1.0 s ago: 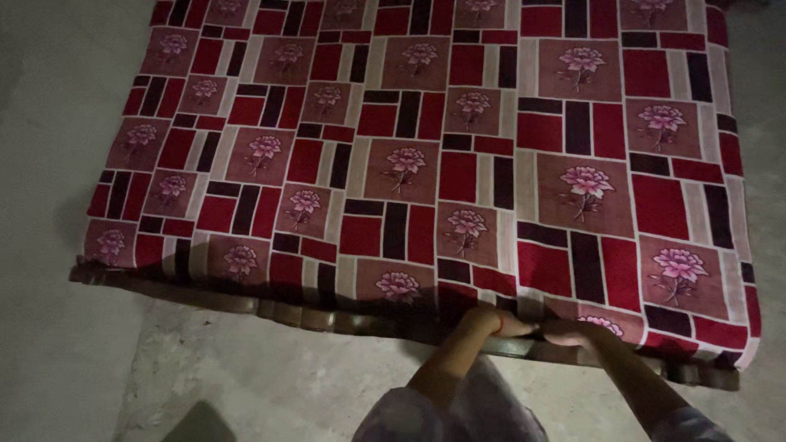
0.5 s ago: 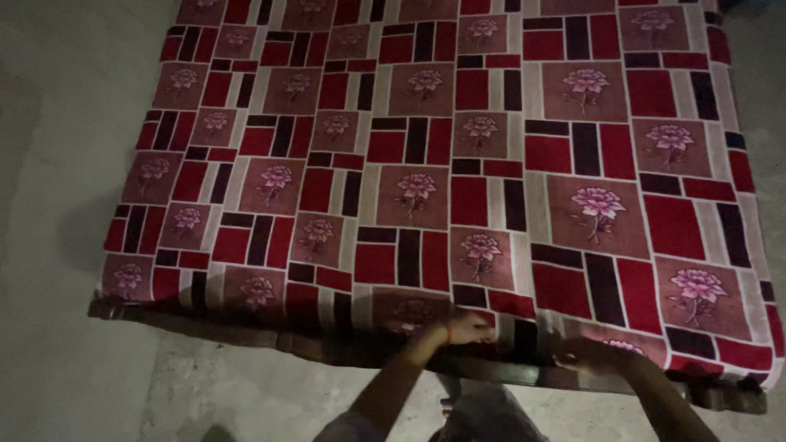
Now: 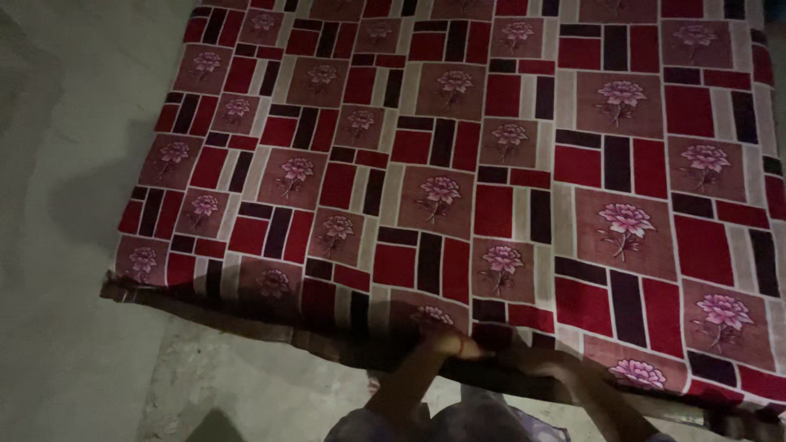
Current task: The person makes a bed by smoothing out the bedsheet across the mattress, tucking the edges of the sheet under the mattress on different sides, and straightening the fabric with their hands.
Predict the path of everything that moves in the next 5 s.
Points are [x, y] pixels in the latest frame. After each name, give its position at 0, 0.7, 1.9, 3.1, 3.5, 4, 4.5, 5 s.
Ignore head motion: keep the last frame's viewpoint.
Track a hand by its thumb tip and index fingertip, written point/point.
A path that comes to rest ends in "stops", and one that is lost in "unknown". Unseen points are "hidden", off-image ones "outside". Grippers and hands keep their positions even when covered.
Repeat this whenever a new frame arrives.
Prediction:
red floral checked bedsheet: [461, 178] [437, 168] [421, 165] [410, 173] [395, 163] [390, 166] [392, 158] [409, 156]
left hand: [490, 354]/[472, 352] [439, 297]/[436, 299] [386, 272]/[374, 255] [360, 279]/[323, 269] [358, 273]/[326, 274] [348, 274]/[319, 277] [351, 282]/[324, 283] [353, 281]/[328, 283]
right hand: [503, 363]/[496, 357] [469, 265]/[450, 262] [416, 248]/[406, 226] [393, 286]/[376, 265] [338, 272]/[318, 254] [321, 275]/[300, 258] [322, 266]/[300, 249] [380, 285]/[354, 268]

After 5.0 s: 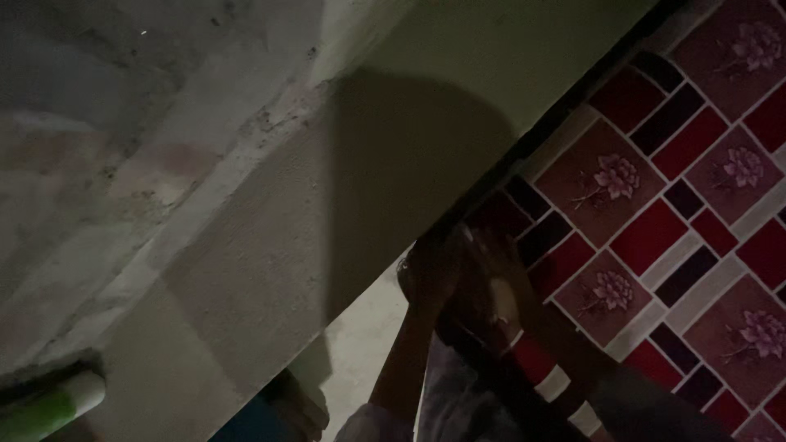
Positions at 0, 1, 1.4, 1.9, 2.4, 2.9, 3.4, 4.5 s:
red floral checked bedsheet: [663, 227] [661, 253] [717, 251] [771, 249] outside stops
left hand: [461, 256]/[438, 231] [442, 256]/[423, 234] [475, 268]/[456, 238] [522, 266]/[512, 233] [526, 273]/[522, 247] [560, 275]/[557, 235] [604, 280]/[611, 216] [364, 262]/[331, 195]
right hand: [477, 277]/[471, 243] [470, 275]/[461, 246] [487, 298]/[481, 269] [525, 296]/[526, 271] [564, 279]/[582, 245] [598, 286]/[633, 239] [646, 286]/[701, 219] [416, 242]/[415, 134]

